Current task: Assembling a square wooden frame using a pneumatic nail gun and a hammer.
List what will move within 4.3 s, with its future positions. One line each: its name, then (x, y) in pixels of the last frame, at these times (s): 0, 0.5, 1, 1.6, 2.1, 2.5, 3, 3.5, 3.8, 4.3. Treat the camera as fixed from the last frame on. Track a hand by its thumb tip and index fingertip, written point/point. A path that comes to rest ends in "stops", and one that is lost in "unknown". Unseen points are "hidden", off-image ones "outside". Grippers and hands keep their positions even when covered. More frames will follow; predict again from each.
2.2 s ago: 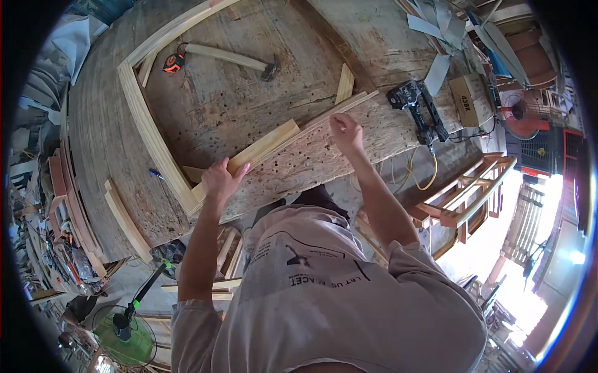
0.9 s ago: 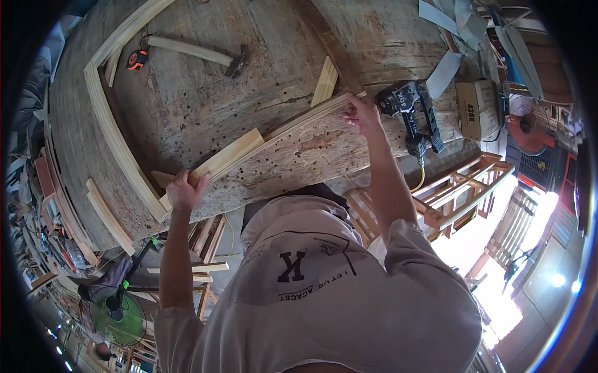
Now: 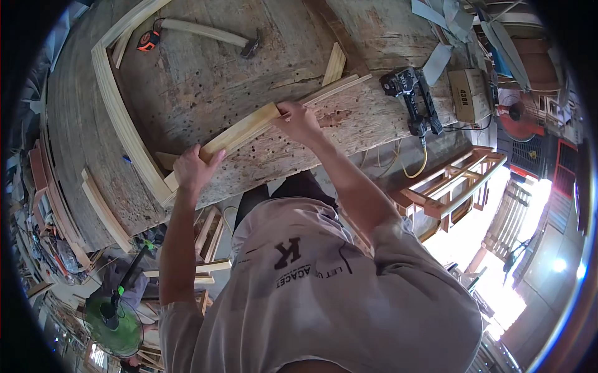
square wooden frame: (224, 63) (222, 67) (220, 72) (217, 74) (228, 68) (234, 72) (234, 73) (233, 81) (232, 84) (214, 79)
black pneumatic nail gun: (413, 98) (413, 98) (413, 98) (413, 98) (413, 98) (413, 98) (408, 95) (416, 97) (407, 108) (336, 102)
left hand: (223, 151)/(201, 153) (225, 151)/(203, 153) (226, 151)/(203, 150) (233, 148)/(210, 150) (234, 148)/(210, 148) (232, 148)/(207, 152) (229, 149)/(206, 153) (233, 148)/(208, 155) (234, 147)/(209, 153) (254, 148)/(223, 144)
right hand: (273, 120)/(279, 106) (277, 119)/(280, 112) (279, 117)/(282, 111) (281, 115)/(284, 113) (277, 119)/(280, 114) (419, 88)/(421, 89) (400, 101)/(417, 89) (411, 103)/(413, 102) (404, 107)/(405, 111) (345, 102)/(334, 104)

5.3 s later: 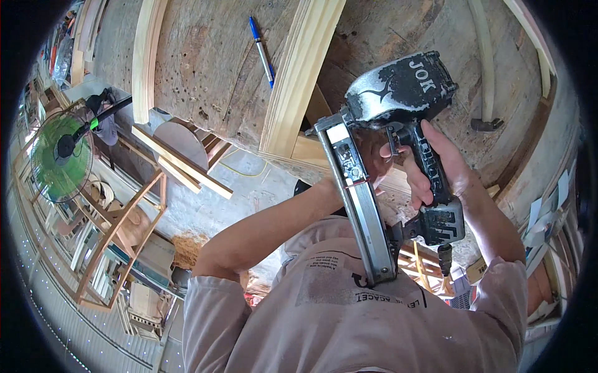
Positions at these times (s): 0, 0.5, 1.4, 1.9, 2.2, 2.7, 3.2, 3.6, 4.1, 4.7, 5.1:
square wooden frame: (416, 84) (417, 87) (243, 168) (327, 107) (394, 69) (399, 84) (433, 124) (426, 160) (408, 161) (410, 164) (426, 161)
black pneumatic nail gun: (397, 154) (401, 151) (234, 213) (196, 217) (198, 208) (261, 224) (419, 308) (352, 258) (307, 236) (307, 236) (315, 236)
short pale wooden plank: (310, 151) (310, 153) (197, 235) (279, 187) (348, 143) (332, 156) (391, 174) (406, 217) (371, 212) (371, 214) (380, 208)
left hand: (387, 187)/(396, 151) (387, 179)/(393, 151) (368, 197)/(393, 201) (412, 163)/(427, 159) (432, 142)/(438, 129) (405, 163)/(406, 149) (374, 178)/(381, 152) (403, 211)/(428, 179) (411, 205)/(439, 179) (408, 205)/(433, 182) (404, 200)/(428, 175)
right hand: (426, 117)/(387, 155) (425, 109)/(393, 150) (226, 208)/(269, 209) (201, 213)/(239, 232) (203, 201)/(240, 216) (285, 286)/(315, 238) (409, 313)/(420, 297) (354, 275)/(356, 258) (310, 255)/(307, 232) (310, 254)/(309, 233) (317, 253)/(315, 237)

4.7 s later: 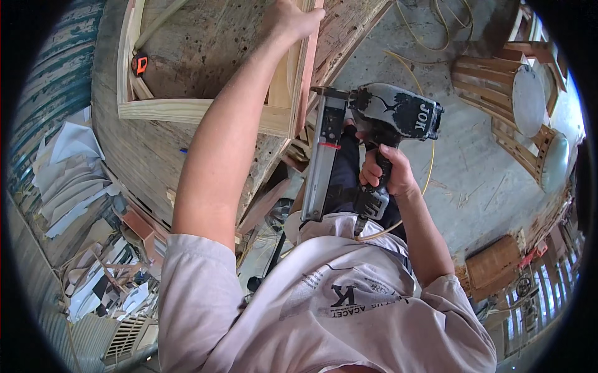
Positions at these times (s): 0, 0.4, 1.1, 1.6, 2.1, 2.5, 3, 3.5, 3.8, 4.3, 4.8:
square wooden frame: (220, 51) (223, 33) (228, 30) (219, 36) (218, 32) (217, 27) (221, 18) (219, 7) (222, 2) (221, 8) (226, 12)
black pneumatic nail gun: (374, 140) (378, 130) (380, 114) (376, 114) (378, 98) (384, 82) (383, 62) (387, 37) (384, 21) (387, 8) outside
short pale wooden plank: (283, 67) (288, 54) (293, 38) (284, 43) (283, 39) (283, 34) (283, 26) (285, 9) (288, 5) (289, 5) (301, 29)
left hand: (320, 9)/outside (320, 15)/outside outside outside outside outside outside outside outside outside outside
right hand: (386, 145)/(360, 138) (389, 134)/(367, 131) (392, 119)/(364, 112) (389, 120)/(365, 116) (393, 98)/(362, 92) (401, 82)/(374, 80) (398, 61)/(373, 62) (401, 37)/(381, 40) (398, 21)/(375, 22) (399, 6)/(375, 5) outside

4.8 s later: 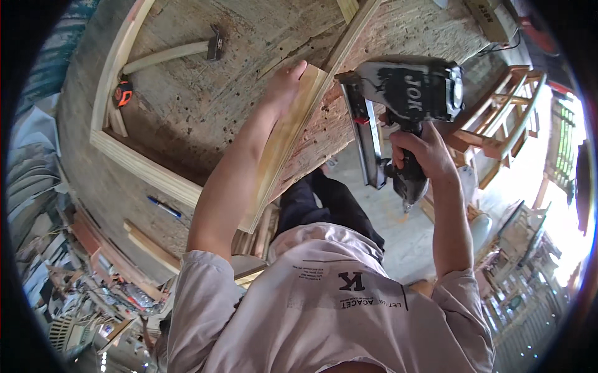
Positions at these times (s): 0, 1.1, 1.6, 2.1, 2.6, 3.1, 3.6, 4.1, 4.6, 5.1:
square wooden frame: (224, 89) (210, 91) (228, 64) (229, 43) (205, 49) (221, 57) (228, 80) (402, 103) (500, 268) (503, 298)
black pneumatic nail gun: (400, 112) (386, 85) (457, 88) (457, 10) (447, 13) (463, 27) (463, 27) (463, 27) hidden hidden
short pale wooden plank: (285, 140) (299, 138) (304, 124) (277, 144) (281, 139) (295, 135) (211, 197) (373, 330) (483, 350) (494, 330)
left hand: (300, 60)/(302, 72) (286, 86)/(295, 93) (329, 75)/(315, 78) (319, 75)/(305, 88) (234, 135)/(221, 144) (199, 197)/(205, 192) (157, 188)/(166, 169) (61, 281)/(77, 300) unknown
right hand: (394, 137)/(387, 124) (380, 122)/(389, 112) (457, 102)/(461, 100) (452, 20)/(458, 12) (438, 8)/(441, 5) (307, 135)/(284, 118) (244, 256)/(216, 200) (383, 369)/(415, 350) (452, 363)/(465, 349) (475, 342)/(481, 338)

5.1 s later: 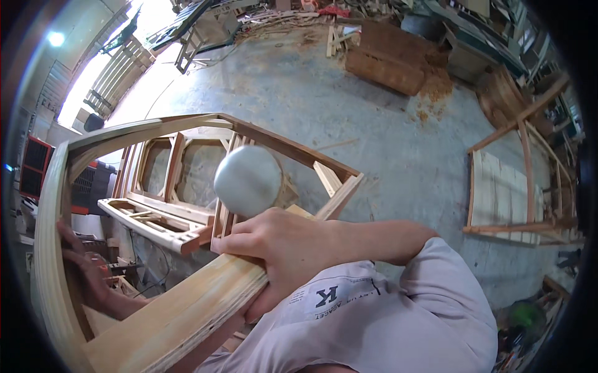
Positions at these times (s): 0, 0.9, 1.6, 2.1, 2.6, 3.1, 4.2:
square wooden frame: (182, 219) (213, 36) (172, 52) (169, 69) (158, 96) (166, 144) (202, 159)
left hand: (57, 258)/(60, 218) (194, 39)/(199, 38) (181, 42)/(178, 49) (177, 58)/(177, 66) (167, 82)/(165, 93) (174, 119)/(172, 128) (235, 129)/(241, 127)
right hand: (260, 305)/(232, 257) (276, 40)/(267, 41) (181, 29)/(178, 29) (177, 53)/(174, 59) (159, 81)/(156, 89) (166, 120)/(164, 130) (203, 123)/(201, 132)

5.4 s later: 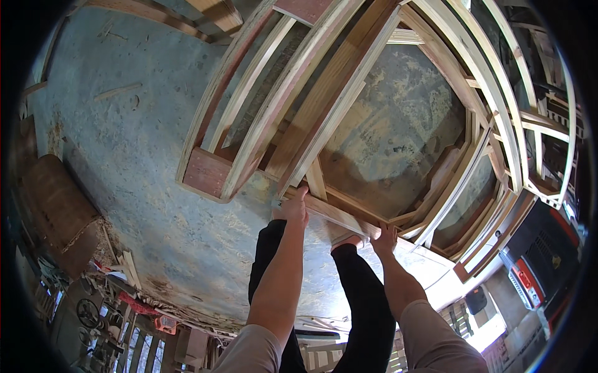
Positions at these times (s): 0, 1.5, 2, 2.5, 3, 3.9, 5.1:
square wooden frame: (388, 135) (421, 147) stops
left hand: (303, 186)/(298, 186) (322, 277)/(315, 267) (353, 310)/(348, 306) (387, 362)/(383, 367) (407, 357)/(406, 357) (414, 345)/(414, 346) (434, 259)/(441, 251)
right hand: (372, 238)/(381, 221) (366, 299)/(363, 296) (389, 294)/(383, 293) (402, 371)/(394, 371) (421, 366)/(415, 369) (428, 361)/(424, 363) (452, 287)/(449, 286)

